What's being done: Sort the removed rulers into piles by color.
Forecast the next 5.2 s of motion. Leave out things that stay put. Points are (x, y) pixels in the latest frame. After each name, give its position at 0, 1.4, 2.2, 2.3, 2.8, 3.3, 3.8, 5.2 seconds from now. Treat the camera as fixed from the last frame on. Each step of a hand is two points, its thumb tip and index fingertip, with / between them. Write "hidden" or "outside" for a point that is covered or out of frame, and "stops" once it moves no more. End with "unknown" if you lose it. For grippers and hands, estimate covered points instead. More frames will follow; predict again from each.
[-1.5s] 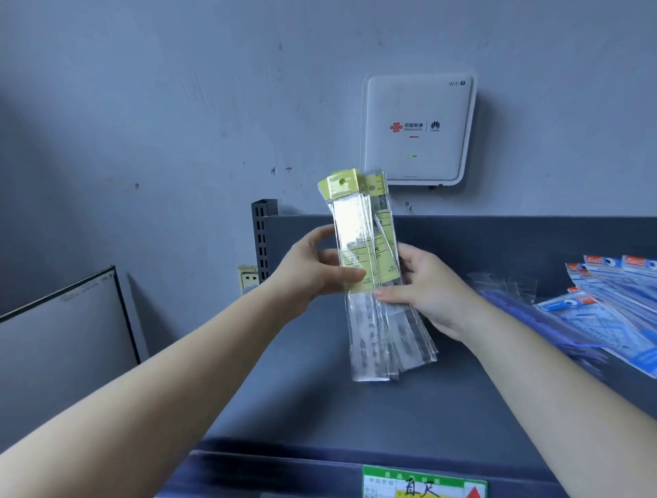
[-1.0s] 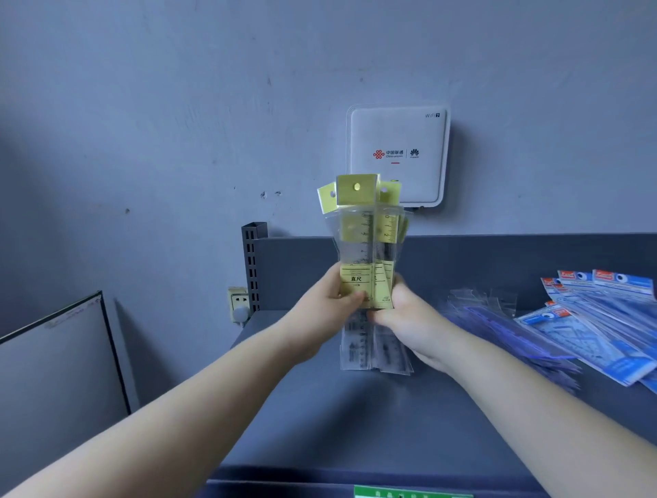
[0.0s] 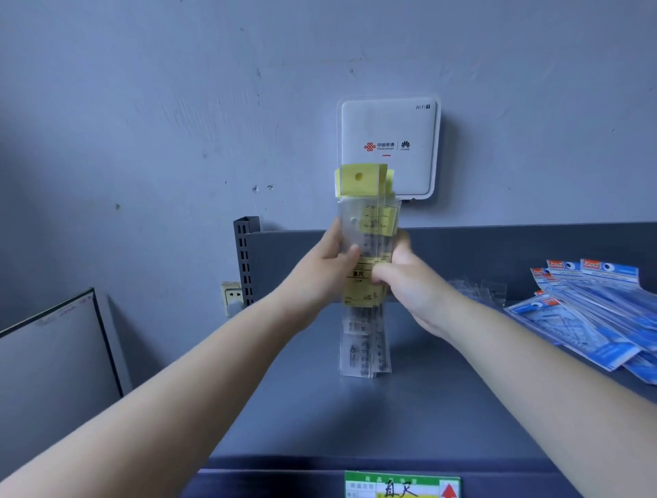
bundle of clear rulers with yellow labels: (365, 272) (370, 275) (372, 277) (371, 277) (376, 274) (369, 273) (380, 270) (339, 343)
left hand: (358, 243)/(375, 219) (353, 343)/(392, 316) (372, 231)/(359, 192) (368, 233)/(356, 195) (367, 348)/(376, 300) (354, 370)/(347, 352) (371, 283)/(384, 262) (328, 312)/(328, 327)
right hand: (367, 273)/(365, 234) (387, 339)/(363, 302) (359, 241)/(378, 191) (360, 242)/(379, 190) (380, 344)/(361, 294) (361, 341)/(362, 305) (370, 319)/(374, 265) (338, 320)/(332, 334)

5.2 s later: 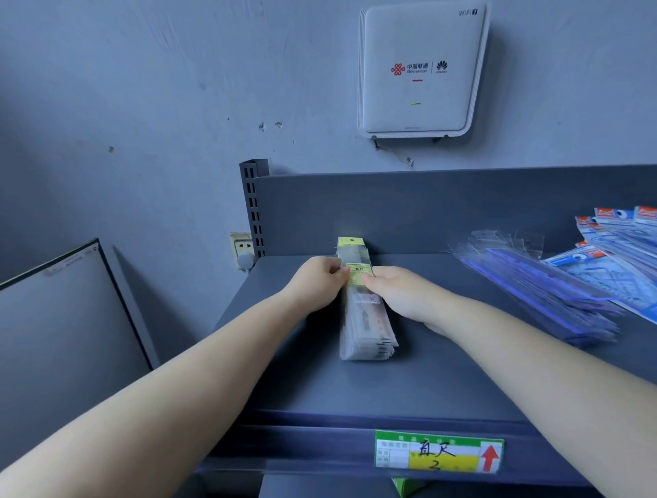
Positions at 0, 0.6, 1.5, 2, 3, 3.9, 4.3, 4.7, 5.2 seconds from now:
bundle of purple rulers: (539, 287) (539, 287) (539, 287) (522, 280) (516, 277) (517, 248) (514, 245) (524, 244) (525, 249)
left hand: (347, 265)/(347, 280) (365, 274)/(362, 281) (510, 270)/(499, 272) (512, 269)/(518, 271) (518, 263)/(520, 253) (542, 230)/(539, 190) (531, 231)/(524, 207) (552, 261)/(537, 224) (569, 331)/(552, 259)
right hand: (359, 273)/(352, 288) (361, 274)/(360, 270) (573, 260)/(567, 270) (534, 275)/(529, 287) (522, 276)/(505, 257) (502, 260)/(508, 181) (518, 277)/(506, 199) (527, 297)/(501, 237) (530, 302)/(496, 251)

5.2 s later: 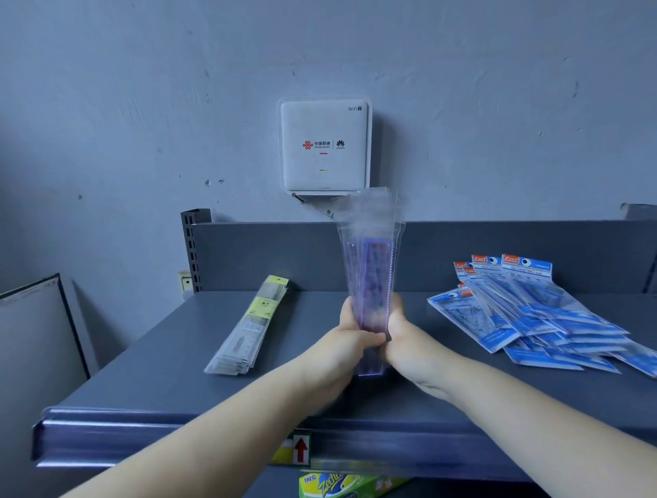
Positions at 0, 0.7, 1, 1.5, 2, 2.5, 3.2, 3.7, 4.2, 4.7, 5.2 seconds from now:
bundle of purple rulers: (371, 285) (371, 285) (373, 284) (378, 282) (380, 281) (378, 281) (377, 283) (376, 280) (376, 281) (366, 283) (356, 301)
left hand: (383, 349)/(389, 294) (360, 225)/(383, 233) (379, 257)/(390, 265) (357, 349)/(357, 288) (374, 289)/(375, 255) (372, 281)/(377, 262) (375, 306)/(366, 273) (368, 347)/(377, 304) (368, 360)/(364, 321) (357, 344)/(361, 328) (352, 331)/(353, 340)
right hand: (373, 328)/(362, 288) (369, 279)/(365, 236) (374, 305)/(360, 264) (373, 353)/(360, 291) (378, 307)/(380, 245) (373, 311)/(370, 254) (370, 331)/(364, 272) (378, 356)/(364, 292) (384, 365)/(363, 323) (376, 350)/(358, 335) (367, 335)/(360, 342)

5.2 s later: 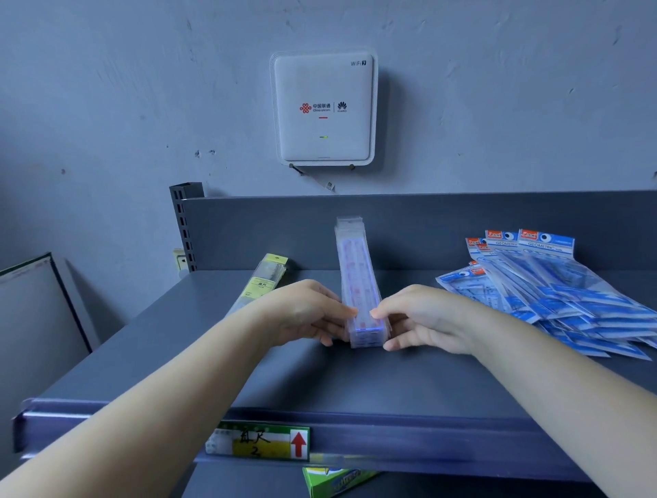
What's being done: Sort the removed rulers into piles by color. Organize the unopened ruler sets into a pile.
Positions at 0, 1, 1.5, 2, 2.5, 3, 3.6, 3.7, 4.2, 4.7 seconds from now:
bundle of purple rulers: (359, 282) (364, 300) stops
bunch of blue triangle ruler packs: (560, 279) (560, 279) (560, 279) (576, 271) (559, 272) (571, 248) (609, 193) (599, 244) (639, 252) (629, 262)
left hand: (355, 315)/(356, 324) (370, 277)/(369, 254) (512, 289)/(497, 267) (543, 267)/(491, 267) (553, 276)/(507, 252) (583, 276)/(525, 227) (597, 226)/(563, 201) (602, 239)/(566, 211) (614, 235)/(593, 224) (603, 268)/(585, 259)
right hand: (371, 319)/(363, 327) (408, 281)/(411, 256) (548, 290)/(537, 267) (599, 265)/(585, 267) (573, 287)/(561, 285) (575, 273)/(564, 255) (592, 229)/(608, 189) (587, 249)/(591, 205) (614, 256)/(632, 204) (606, 294)/(617, 246)

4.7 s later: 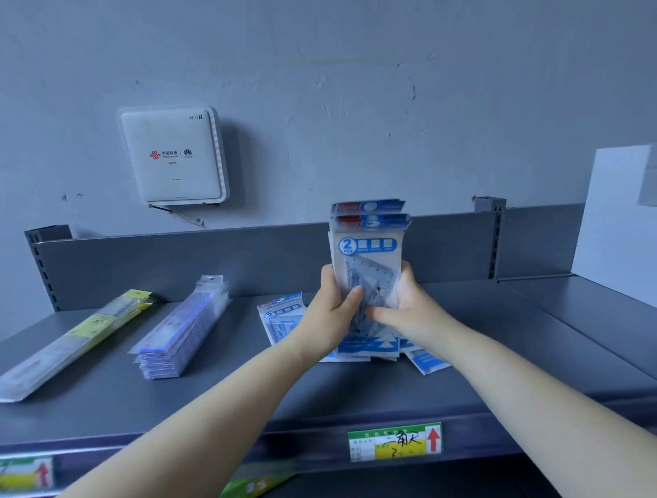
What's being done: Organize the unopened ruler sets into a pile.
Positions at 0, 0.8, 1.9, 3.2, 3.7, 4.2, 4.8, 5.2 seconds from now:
bunch of blue triangle ruler packs: (368, 279) (502, 302) (498, 306) stops
bunch of blue triangle ruler packs: (382, 351) (382, 351) (368, 318) (360, 312) (371, 309) (368, 279) (359, 290) (356, 292)
left hand: (357, 285)/(353, 278) (464, 289)/(463, 287) (323, 327)/(282, 302) (357, 302)/(345, 306) (375, 298)/(356, 304) (368, 291)/(368, 282) (343, 274)/(350, 252) (351, 309)/(349, 297)
right hand: (361, 307)/(373, 266) (502, 313)/(510, 311) (368, 319)/(393, 303) (381, 316)/(381, 314) (393, 308)/(386, 306) (364, 277)/(384, 276) (352, 300)/(341, 257) (356, 333)/(360, 286)

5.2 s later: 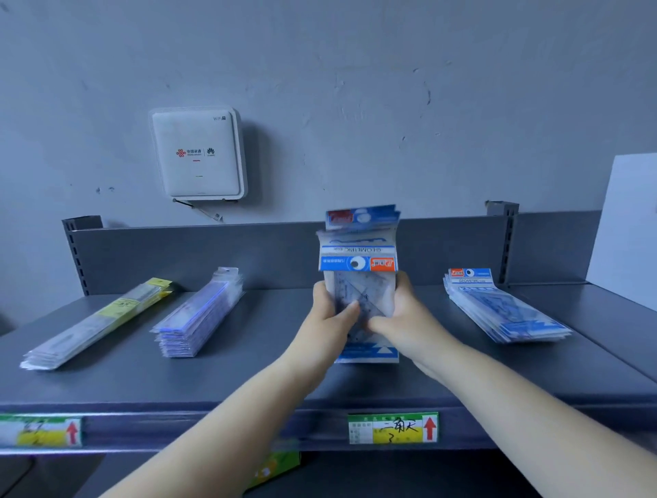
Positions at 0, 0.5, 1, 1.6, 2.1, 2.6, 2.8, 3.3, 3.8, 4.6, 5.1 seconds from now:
bunch of blue triangle ruler packs: (362, 285) (374, 278) (414, 260) (509, 287) (500, 295) stops
bunch of blue triangle ruler packs: (362, 325) (362, 325) (362, 325) (362, 325) (362, 325) (363, 316) (360, 317) (366, 311) (365, 302) (354, 263) (362, 277)
left hand: (357, 302)/(355, 290) (362, 304)/(358, 293) (411, 286)/(411, 285) (490, 292)/(484, 300) (415, 274)/(415, 279) (344, 307)/(339, 312) (340, 313)/(349, 306) (355, 302)/(356, 296) (360, 299)/(360, 282) (347, 263)/(346, 253) (344, 300)/(347, 290)
right hand: (361, 325)/(367, 281) (367, 330)/(371, 285) (423, 294)/(418, 276) (513, 302)/(544, 300) (469, 267)/(471, 249) (374, 320)/(393, 324) (358, 321)/(376, 321) (357, 314)/(377, 310) (355, 311)/(381, 296) (347, 280)/(356, 255) (372, 305)/(379, 300)

